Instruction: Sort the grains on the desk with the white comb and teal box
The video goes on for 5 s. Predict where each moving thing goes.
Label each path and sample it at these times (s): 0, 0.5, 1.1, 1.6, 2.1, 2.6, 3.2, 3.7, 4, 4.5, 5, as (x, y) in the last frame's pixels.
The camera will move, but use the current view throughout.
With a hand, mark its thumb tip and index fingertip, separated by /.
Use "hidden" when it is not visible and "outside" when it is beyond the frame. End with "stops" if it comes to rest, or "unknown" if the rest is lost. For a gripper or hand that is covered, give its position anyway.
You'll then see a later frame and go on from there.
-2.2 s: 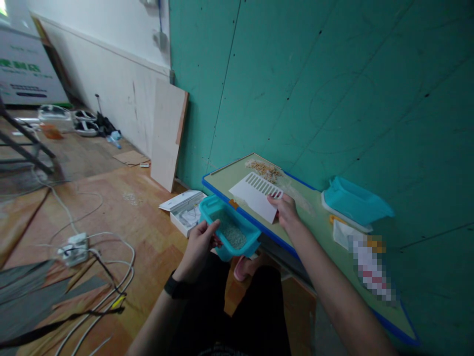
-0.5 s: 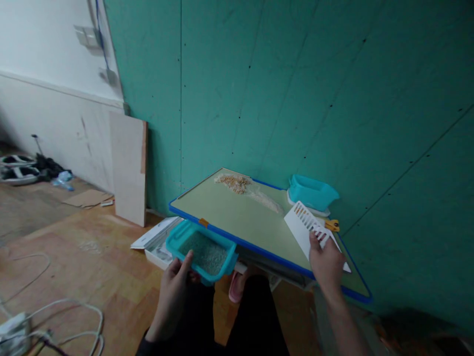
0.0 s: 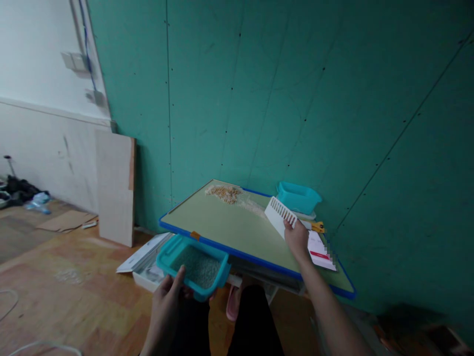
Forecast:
white slotted comb: (281, 217) (266, 208) (253, 202) (243, 206) (235, 208) (272, 210) (270, 223) (269, 228) (259, 225) (231, 215) (224, 214)
right hand: (287, 221)/(287, 222) (272, 208)/(272, 209) (260, 204)/(260, 205) (250, 207)/(252, 211) (244, 211)/(244, 213) (281, 216)/(282, 221) (279, 228)/(279, 236) (279, 233)/(281, 241) (269, 229)/(269, 235) (239, 220)/(239, 223) (233, 218)/(233, 220)

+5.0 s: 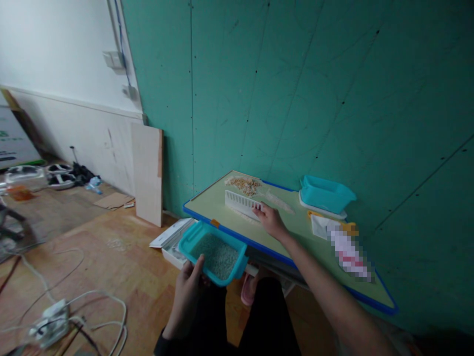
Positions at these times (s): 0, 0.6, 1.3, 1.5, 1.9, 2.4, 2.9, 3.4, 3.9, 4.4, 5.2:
white slotted comb: (244, 205) (276, 224) (283, 228) (275, 229) (272, 226) (276, 223) (250, 223) (271, 217) (241, 218) (255, 201) (228, 212)
teal plastic box with rice: (213, 253) (220, 261) (229, 260) (231, 259) (228, 258) (223, 256) (218, 252) (216, 252) (211, 248) stops
left hand: (205, 256)/(202, 266) (211, 264)/(211, 268) (222, 259)/(218, 273) (223, 256)/(218, 270) (219, 253)/(214, 267) (212, 251)/(209, 264) (207, 248)/(204, 257) (204, 247)/(200, 257) (201, 241)/(197, 249) stops
right hand: (253, 209)/(253, 212) (288, 229)/(286, 232) (293, 228)/(294, 227) (285, 227)/(286, 227) (282, 228)/(283, 225) (283, 222)/(286, 221) (261, 221)/(264, 220) (278, 217)/(281, 216) (249, 216)/(254, 215) (261, 202)/(265, 201) (236, 211)/(241, 209)

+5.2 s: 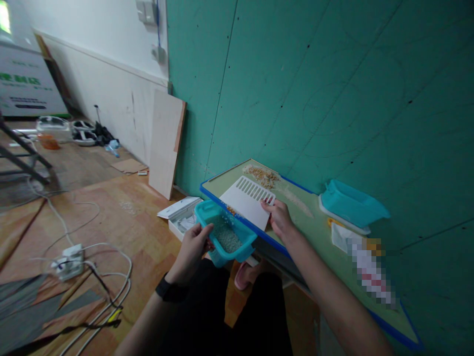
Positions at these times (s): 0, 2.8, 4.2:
white slotted comb: (249, 201) (290, 209) (290, 205)
teal plastic box with rice: (225, 232) (236, 243) (236, 242)
left hand: (216, 223)/(210, 230) (230, 240)/(222, 252) (228, 239)/(221, 249)
right hand: (258, 202)/(262, 201) (301, 211)/(302, 211) (299, 207)/(300, 208)

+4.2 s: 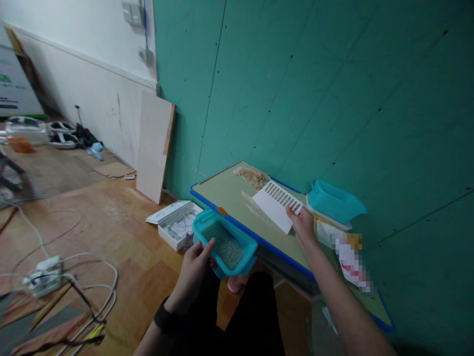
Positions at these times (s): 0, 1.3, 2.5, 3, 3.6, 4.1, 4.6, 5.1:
white slotted comb: (278, 205) (295, 225) (259, 216) (255, 217) (277, 214) (251, 210) (256, 198) (237, 203)
teal plastic box with rice: (225, 243) (232, 249) (232, 246) (232, 246) (224, 240) (218, 235) (215, 234) (211, 231)
left hand: (217, 240)/(211, 251) (223, 246)/(220, 258) (226, 237)/(219, 251) (225, 237)/(219, 250) (216, 235)/(209, 247) (211, 225)/(204, 235) (206, 225)/(201, 234) (203, 225)/(197, 234)
right hand: (286, 206)/(287, 207) (305, 228)/(307, 226) (270, 216)/(273, 216) (266, 217)/(268, 218) (285, 215)/(288, 215) (261, 211)/(264, 211) (263, 198)/(267, 198) (247, 203)/(252, 202)

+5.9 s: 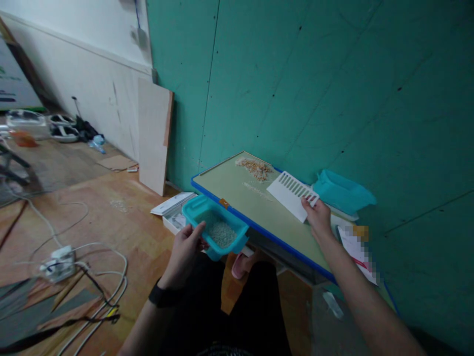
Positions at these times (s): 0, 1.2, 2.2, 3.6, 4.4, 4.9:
white slotted comb: hidden (245, 183) (278, 208) (260, 205) (255, 202) (252, 198)
teal plastic box with rice: (216, 226) (218, 225) (223, 233) (219, 228) (218, 226) (214, 224)
left hand: (208, 222)/(202, 231) (211, 222)/(205, 233) (211, 229)/(208, 238) (208, 221)/(202, 232) (208, 221)/(203, 232) (205, 217)/(200, 228)

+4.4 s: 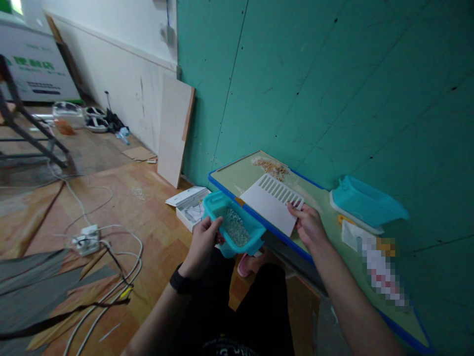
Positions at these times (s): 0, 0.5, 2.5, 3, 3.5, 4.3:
white slotted comb: (273, 203) (269, 199) (332, 182) (320, 185) (311, 185) (330, 194)
teal plastic box with rice: (234, 223) (230, 221) (242, 230) stops
left hand: (225, 217)/(218, 228) (222, 213)/(216, 223) (238, 231)/(226, 237) (239, 233)/(224, 239) stops
right hand: (286, 204)/(288, 203) (279, 199)/(284, 199) (341, 189)/(337, 192) (328, 190)/(325, 193) (318, 193)/(315, 197) (339, 201)/(334, 208)

